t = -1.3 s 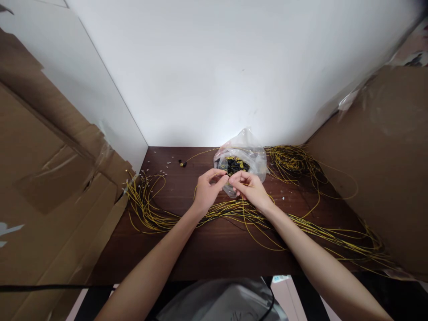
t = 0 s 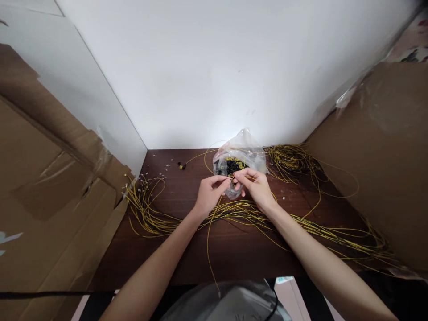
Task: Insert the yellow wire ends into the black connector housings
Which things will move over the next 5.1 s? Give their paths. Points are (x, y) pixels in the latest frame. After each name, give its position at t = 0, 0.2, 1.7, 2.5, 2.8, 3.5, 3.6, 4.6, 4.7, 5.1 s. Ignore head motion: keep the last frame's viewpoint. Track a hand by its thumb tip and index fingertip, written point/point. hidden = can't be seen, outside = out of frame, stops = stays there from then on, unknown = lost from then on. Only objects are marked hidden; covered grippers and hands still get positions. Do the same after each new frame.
yellow wire: (219, 200) (237, 174) (230, 178) (230, 189) (236, 177) (230, 190) (231, 192) stops
left hand: (232, 181)/(232, 182) (231, 182)/(231, 183) (231, 180)/(228, 180) (235, 183)/(235, 186) (234, 183)/(235, 188) (235, 192)/(234, 185) (231, 204)/(233, 186) (229, 217)/(231, 214) (229, 216)/(232, 214) (230, 219)/(232, 214)
right hand: (236, 175)/(235, 178) (246, 167)/(245, 170) (235, 175)/(232, 179) (234, 176)/(232, 177) (245, 167)/(243, 169) (236, 175)/(234, 177) (236, 175)/(234, 177) (232, 179)/(233, 181) (231, 180)/(233, 182) (235, 177)/(235, 178)

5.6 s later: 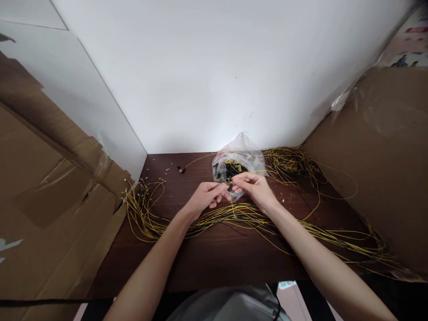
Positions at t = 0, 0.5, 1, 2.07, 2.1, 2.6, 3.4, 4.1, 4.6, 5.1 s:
yellow wire: (231, 198) (232, 200) (237, 180) (232, 180) (232, 180) (230, 183) stops
black connector housing: (231, 185) (232, 187) (230, 189) (223, 185) (222, 185) (227, 182) stops
left hand: (229, 184)/(231, 194) (234, 189)/(231, 200) (234, 190)/(233, 199) (226, 182)/(224, 193) (225, 182)/(223, 192) (229, 184)/(227, 194) (224, 186)/(229, 186) (225, 187)/(226, 188) (225, 188)/(226, 188) (226, 187)/(229, 184)
right hand: (235, 181)/(233, 179) (236, 179)/(235, 178) (245, 171)/(244, 170) (239, 173)/(240, 189) (238, 174)/(239, 191) (230, 186)/(226, 184) (232, 184)/(229, 184) (230, 187)/(228, 188) stops

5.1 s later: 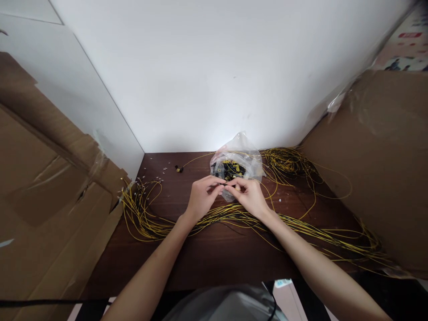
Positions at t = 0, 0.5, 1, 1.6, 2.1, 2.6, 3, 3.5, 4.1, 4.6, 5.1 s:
yellow wire: (228, 185) (221, 184) (218, 180) (216, 179) (219, 180) (220, 182) stops
black connector housing: (225, 184) (222, 181) (219, 177) (217, 176) (219, 178) (221, 180) stops
left hand: (224, 187)/(227, 184) (223, 185)/(225, 181) (221, 180)/(218, 174) (218, 178)/(217, 175) (220, 180)/(220, 177) (222, 183)/(222, 178) (223, 183)/(222, 177) (225, 186)/(221, 181) (227, 188)/(222, 185) (227, 189)/(222, 187) (226, 187)/(226, 178)
right hand: (227, 187)/(226, 188) (237, 178)/(234, 175) (232, 185)/(229, 183) (230, 187)/(228, 185) (228, 189)/(225, 190) (228, 190)/(224, 188) (230, 187)/(227, 188) (231, 181)/(229, 180) (228, 184)/(226, 185) stops

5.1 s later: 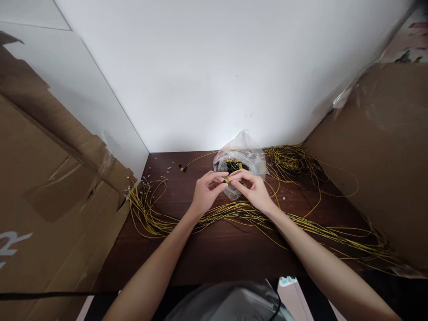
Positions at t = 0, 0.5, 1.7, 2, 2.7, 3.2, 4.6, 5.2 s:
right hand: (232, 182)/(229, 182) (239, 181)/(233, 180) (235, 181)/(232, 181) (237, 173)/(233, 174) (240, 175)/(235, 174) (235, 178)/(231, 176) (231, 180)/(229, 180) (231, 182)/(229, 181)

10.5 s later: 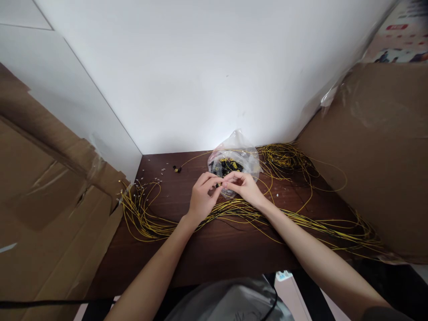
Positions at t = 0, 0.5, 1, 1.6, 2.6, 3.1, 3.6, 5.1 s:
yellow wire: (221, 184) (221, 183) (222, 182) (222, 182) (222, 181) (278, 135) (286, 150) (206, 152)
black connector housing: (218, 185) (218, 183) (218, 182) (219, 181) (215, 177) (169, 162) (173, 167) (180, 172)
small yellow connector insert: (219, 185) (219, 183) (219, 182) (220, 181) (216, 177) hidden hidden (181, 172)
small black connector cap: (221, 184) (221, 183) (221, 181) (222, 180) (217, 177) hidden hidden (183, 171)
left hand: (223, 186)/(227, 184) (221, 185)/(226, 181) (221, 184)/(224, 180) (221, 185)/(226, 177) (220, 182)/(219, 175) (175, 162)/(169, 157) (182, 164)/(176, 165) (187, 174)/(179, 165)
right hand: (223, 185)/(223, 183) (222, 186)/(222, 181) (223, 184)/(224, 181) (223, 184)/(225, 182) (224, 185)/(222, 196) (407, 98)/(345, 125) (331, 88)/(314, 100) (207, 196)/(204, 195)

